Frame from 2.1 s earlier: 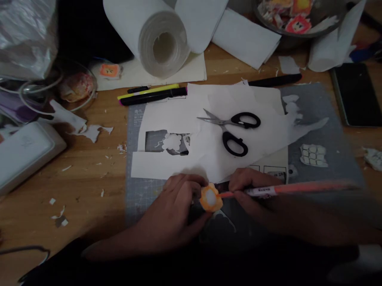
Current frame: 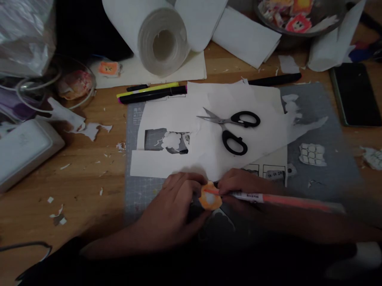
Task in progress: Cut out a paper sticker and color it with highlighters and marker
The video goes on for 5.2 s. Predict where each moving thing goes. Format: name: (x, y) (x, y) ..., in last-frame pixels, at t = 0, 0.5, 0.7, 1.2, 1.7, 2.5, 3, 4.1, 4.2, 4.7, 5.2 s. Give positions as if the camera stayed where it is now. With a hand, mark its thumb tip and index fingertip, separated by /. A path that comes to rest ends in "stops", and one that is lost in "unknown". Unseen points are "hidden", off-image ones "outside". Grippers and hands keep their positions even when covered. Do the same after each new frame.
orange highlighter pen: (273, 199) (283, 189) (281, 193) (276, 187) (269, 194) (271, 193) (267, 209) (277, 195) (277, 191) (269, 199) (284, 192)
left hand: (206, 206)/(203, 197) (206, 208)/(203, 199) (206, 208)/(203, 199) (204, 208)/(203, 199) (206, 207)/(201, 199) (206, 206)/(203, 197) (204, 206)/(202, 197) (208, 214)/(203, 199) (205, 214)/(205, 200) (201, 204)/(209, 199) (205, 218)/(212, 221)
right hand: (225, 199)/(219, 197) (235, 191)/(235, 198) (234, 198)/(237, 204) (232, 196)/(232, 201) (226, 204)/(222, 205) (226, 202)/(222, 203) (222, 215)/(217, 215) (230, 198)/(227, 201) (230, 199)/(227, 200) (232, 205)/(226, 206) unknown

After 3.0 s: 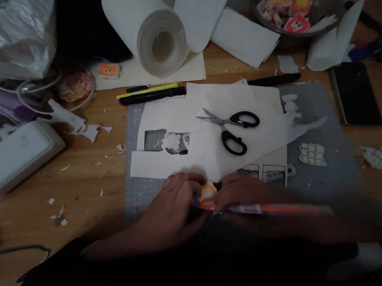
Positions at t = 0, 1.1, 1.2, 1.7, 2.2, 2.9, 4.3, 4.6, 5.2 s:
orange paper sticker with white center: (208, 195) (210, 197) (210, 197) (211, 197) (208, 195) (210, 207) stops
orange highlighter pen: (267, 209) (276, 195) (277, 191) (267, 199) (299, 226) hidden hidden hidden hidden
black-handled scissors: (229, 127) (229, 127) (229, 127) (229, 127) (229, 127) (229, 127) (234, 135) (249, 134) (319, 131)
left hand: (204, 206)/(202, 198) (208, 214)/(203, 200) (205, 215)/(205, 201) (201, 205)/(209, 200) (205, 218)/(212, 222) (186, 191)/(193, 181) (237, 182)/(224, 153) (244, 193)/(236, 150) (238, 178)/(235, 158)
right hand: (221, 216)/(217, 215) (230, 199)/(227, 201) (229, 199)/(227, 200) (231, 206)/(226, 206) unknown

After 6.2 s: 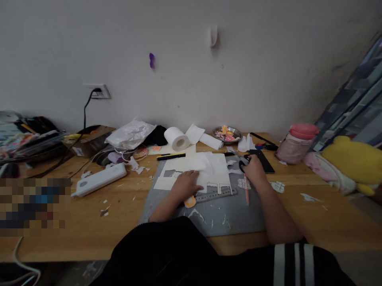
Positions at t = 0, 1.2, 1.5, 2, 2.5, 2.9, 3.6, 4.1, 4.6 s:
orange paper sticker with white center: (190, 201) (190, 201) (190, 201) (190, 201) (188, 191) hidden hidden hidden (179, 176)
white paper sheet with cut-out holes: (195, 172) (194, 172) (195, 171) (195, 170) (194, 164) (195, 156) (192, 149) (195, 154) (196, 168)
torn white tissue sheet: (208, 166) (204, 162) (204, 161) (204, 159) (205, 154) (203, 147) hidden hidden (199, 154)
left hand: (201, 187)/(199, 173) (177, 186)/(189, 174) (183, 180)/(186, 169) (186, 185)/(187, 169) (184, 181)/(192, 183) (178, 176)/(182, 161) (173, 177)/(175, 155) (177, 180)/(179, 161) (177, 173)/(178, 173)
right hand: (240, 160)/(243, 157) (226, 176)/(230, 169) (220, 177)/(225, 174) (213, 175)/(216, 174) (206, 176)/(204, 172) (206, 179)/(204, 174) (199, 161)/(199, 158) (208, 158)/(208, 155) (203, 175)/(197, 176)

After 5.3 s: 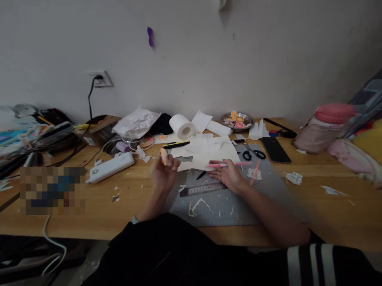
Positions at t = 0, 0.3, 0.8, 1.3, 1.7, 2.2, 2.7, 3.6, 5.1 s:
orange paper sticker with white center: (165, 156) (175, 170) (203, 187) (203, 187) (204, 194) (204, 195) stops
pink highlighter pen: (230, 164) (229, 163) (224, 169) (229, 163) (228, 175) (229, 176) (231, 177) (228, 171) (229, 175)
left hand: (164, 151)/(170, 156) (179, 162)/(182, 172) (203, 181)/(200, 168) (196, 177)/(194, 182) (200, 187)/(196, 185) (200, 187)/(197, 187) (200, 189)/(196, 187) (199, 188)/(196, 187) (199, 192)/(196, 184)
right hand: (221, 161)/(210, 161) (221, 160)/(210, 162) (213, 167)/(214, 170) (218, 167)/(219, 169) (212, 177)/(210, 179) (212, 182)/(212, 182) (214, 181)/(214, 182) (212, 175)/(214, 178) (211, 181)/(211, 182)

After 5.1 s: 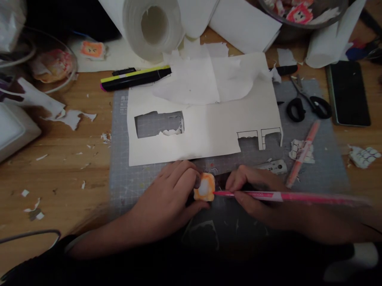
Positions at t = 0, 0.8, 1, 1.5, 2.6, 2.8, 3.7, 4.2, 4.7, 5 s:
pink highlighter pen: (288, 197) (286, 199) (285, 201) (288, 199) (289, 199) (290, 199) (286, 199) (288, 199) (288, 201) (284, 206)
left hand: (204, 201)/(198, 191) (207, 201)/(198, 190) (206, 202)/(198, 190) (206, 202)/(198, 190) (203, 198)/(202, 191) (203, 199)/(202, 191) (197, 194)/(199, 190) (193, 196)/(199, 193) (198, 198)/(202, 190) (203, 192)/(197, 186)
right hand: (233, 191)/(234, 196) (232, 188)/(235, 193) (230, 193)/(234, 196) (233, 190)/(237, 197) (235, 186)/(238, 191) (235, 187)/(238, 192) (234, 184)/(237, 187) (236, 186)/(239, 191) (234, 192)/(236, 196) (230, 197)/(231, 198)

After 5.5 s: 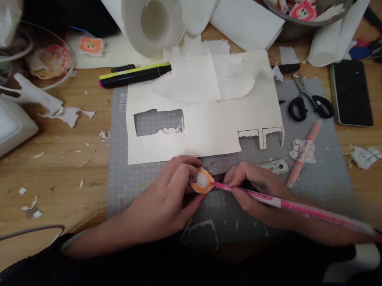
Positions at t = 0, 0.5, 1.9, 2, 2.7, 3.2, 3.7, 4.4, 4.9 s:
left hand: (198, 189)/(199, 183) (197, 191)/(200, 185) (191, 194)/(202, 187) (191, 194)/(201, 188) (190, 194)/(202, 188) (188, 194)/(202, 189) (199, 189)/(198, 183) (195, 191)/(201, 186) (190, 194)/(200, 188)

